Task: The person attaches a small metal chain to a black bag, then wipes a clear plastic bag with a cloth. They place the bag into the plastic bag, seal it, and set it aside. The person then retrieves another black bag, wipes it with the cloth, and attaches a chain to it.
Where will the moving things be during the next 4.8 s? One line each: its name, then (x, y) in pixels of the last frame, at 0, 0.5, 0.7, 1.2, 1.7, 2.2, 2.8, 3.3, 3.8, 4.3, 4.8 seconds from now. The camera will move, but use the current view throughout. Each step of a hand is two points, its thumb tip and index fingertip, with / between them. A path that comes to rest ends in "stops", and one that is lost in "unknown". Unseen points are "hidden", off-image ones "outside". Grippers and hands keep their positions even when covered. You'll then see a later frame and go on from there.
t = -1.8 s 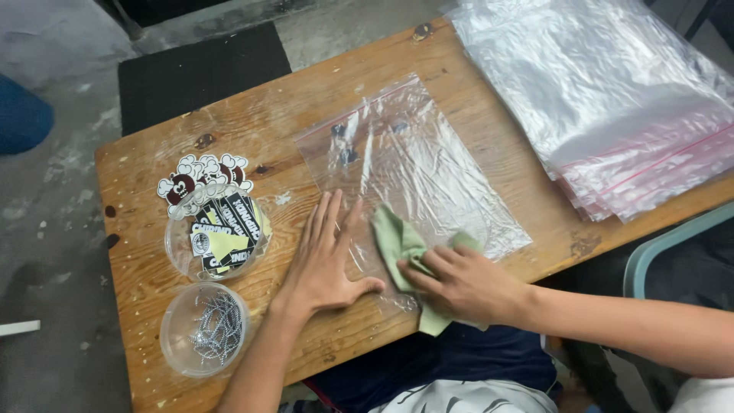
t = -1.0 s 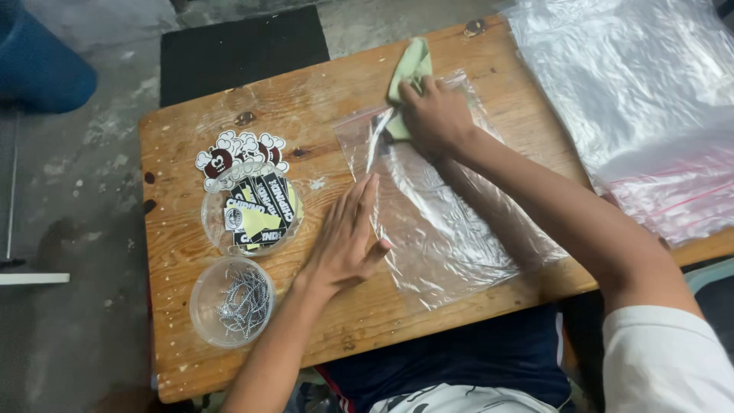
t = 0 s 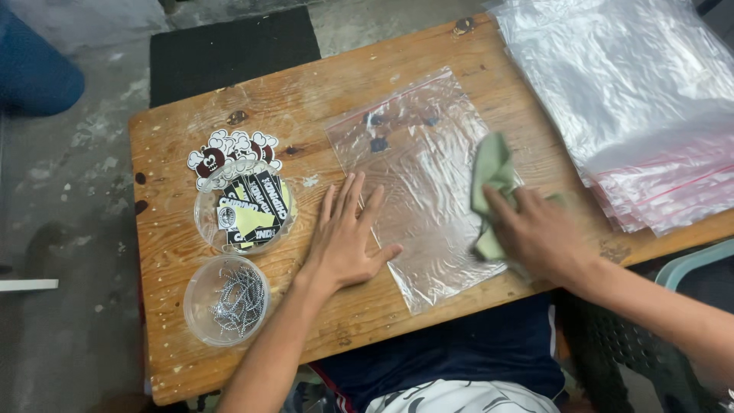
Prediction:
green cloth: (494, 193) (425, 137) (411, 86) (414, 220) (605, 196) (675, 101) stops
clear plastic zip bag: (427, 187) (427, 187) (427, 187) (427, 187) (442, 190) (460, 198) (410, 206) (404, 174) (411, 171) (408, 170) (415, 174)
left hand: (403, 252)/(381, 189) (404, 256)/(378, 181) (405, 262)/(365, 176) (405, 261)/(381, 187) (427, 277)/(439, 238) (416, 231)/(417, 237) (325, 160)/(315, 153) (437, 282)/(421, 265) (438, 263)/(427, 264) (416, 268)/(413, 264) (384, 290)/(393, 268)
right hand: (499, 230)/(480, 191) (424, 164)/(408, 135) (409, 119)/(402, 88) (416, 246)/(402, 221) (654, 184)/(635, 153) (610, 205)/(580, 166) (506, 169)/(505, 172) (489, 205)/(496, 176) (459, 261)/(466, 244) (490, 248)/(467, 238) (518, 237)/(514, 226)

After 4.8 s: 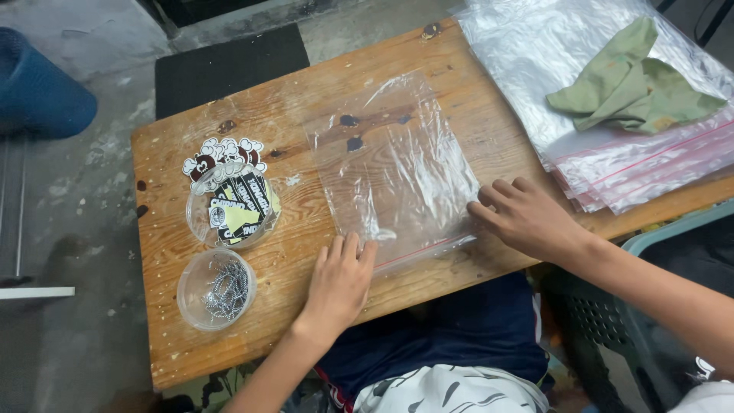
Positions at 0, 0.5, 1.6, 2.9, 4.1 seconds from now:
clear plastic zip bag: (393, 170) (396, 178) (374, 152) (374, 152) (378, 175)
black bag with skull tag: outside outside outside (401, 220) (465, 195)
left hand: (361, 277)/(366, 255) (476, 287)/(458, 251) outside (363, 189)/(360, 195) (409, 264)/(397, 243)
right hand: (484, 222)/(479, 210) (540, 276)/(534, 236) outside (441, 186)/(444, 160) (484, 194)/(475, 156)

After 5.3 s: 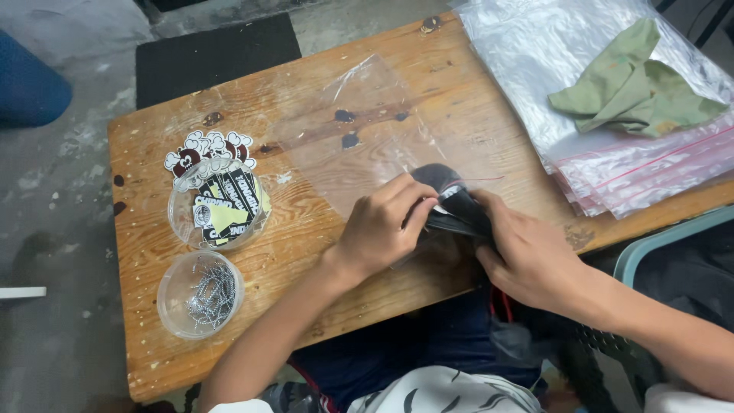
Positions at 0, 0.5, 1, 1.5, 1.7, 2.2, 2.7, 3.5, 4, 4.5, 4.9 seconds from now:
clear plastic zip bag: (373, 155) (375, 147) (382, 153) (384, 150) (384, 149) (389, 161) (399, 175) (375, 183) (375, 183) (375, 183) (396, 173)
black bag with skull tag: (470, 235) (434, 231) (419, 227) (410, 213) (401, 194) (393, 168) (400, 166) stops
small sticker: hidden hidden hidden hidden hidden hidden hidden hidden hidden (252, 187) (294, 181)
left hand: (432, 198)/(437, 198) (437, 268)/(408, 222) (391, 262)/(375, 247) (407, 305)/(376, 251) (405, 291)/(376, 250) (388, 257)/(362, 248) (388, 299)/(382, 276) (200, 262)/(198, 244) (217, 252)/(214, 244) (214, 256)/(228, 247) (412, 274)/(420, 237)
right hand: (481, 251)/(470, 195) (476, 186)/(483, 160) (465, 240)/(472, 183) (478, 280)/(473, 196) (491, 254)/(472, 199) (478, 229)/(464, 206) (497, 257)/(484, 227) (231, 198)/(237, 186) (232, 211)/(248, 199) (231, 188)/(226, 181) (458, 210)/(456, 207)

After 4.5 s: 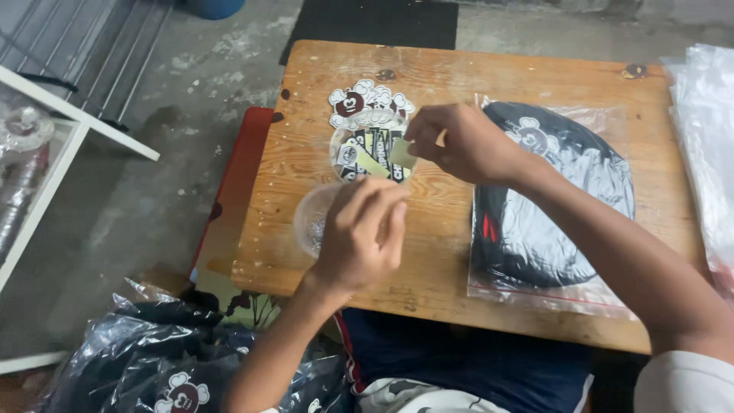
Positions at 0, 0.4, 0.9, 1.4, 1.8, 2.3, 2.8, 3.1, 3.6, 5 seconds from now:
clear plastic zip bag: (553, 206) (551, 201) (583, 195) (569, 199) (555, 194) (561, 199) (563, 198) (564, 199) (572, 201) (572, 203)
small sticker: (401, 153) (448, 165) (501, 178) (549, 191) stops
left hand: (397, 202)/(413, 200) (529, 302)/(559, 272) (601, 265)/(599, 263) (537, 312)/(558, 274) (522, 288)/(538, 271) (521, 296)/(537, 274) (521, 291)/(538, 274) (524, 292)/(544, 275) (524, 292)/(540, 277) (532, 293)/(544, 278)
right hand: (414, 147)/(411, 139) (629, 266)/(627, 262) (543, 279)/(548, 232) (580, 345)/(579, 312) (655, 306)/(663, 303) (672, 305)/(682, 308) (666, 307)/(679, 311) (663, 305)/(672, 305) (684, 310)/(678, 315) (668, 310)/(671, 316)

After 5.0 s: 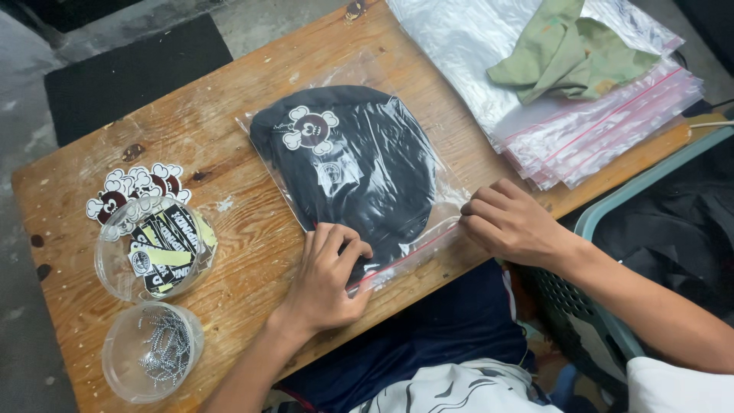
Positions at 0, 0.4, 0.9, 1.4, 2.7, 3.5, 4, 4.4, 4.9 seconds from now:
right hand: (462, 225)/(471, 226) (461, 221)/(472, 218) (459, 225)/(468, 227) (457, 227)/(462, 230) (438, 237)/(450, 240) (433, 242)/(443, 242) (429, 246)/(436, 240) (427, 250)/(431, 246) (420, 254)/(425, 248)

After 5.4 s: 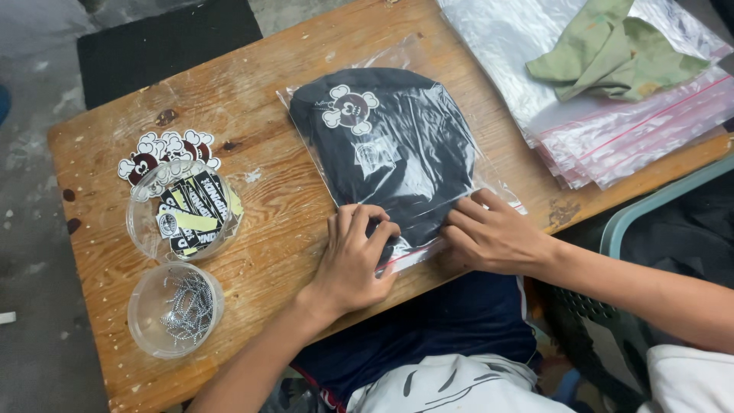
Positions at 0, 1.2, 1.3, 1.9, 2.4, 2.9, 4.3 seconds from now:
left hand: (387, 268)/(394, 239) (388, 265)/(400, 235) (389, 265)/(401, 235) (387, 264)/(398, 234) (385, 267)/(397, 234) (383, 269)/(399, 233) (389, 285)/(406, 230)
right hand: (446, 237)/(455, 236) (434, 245)/(445, 241) (432, 245)/(446, 241) (421, 251)/(435, 248) (417, 254)/(425, 248) (410, 257)/(421, 252) (404, 261)/(411, 254)

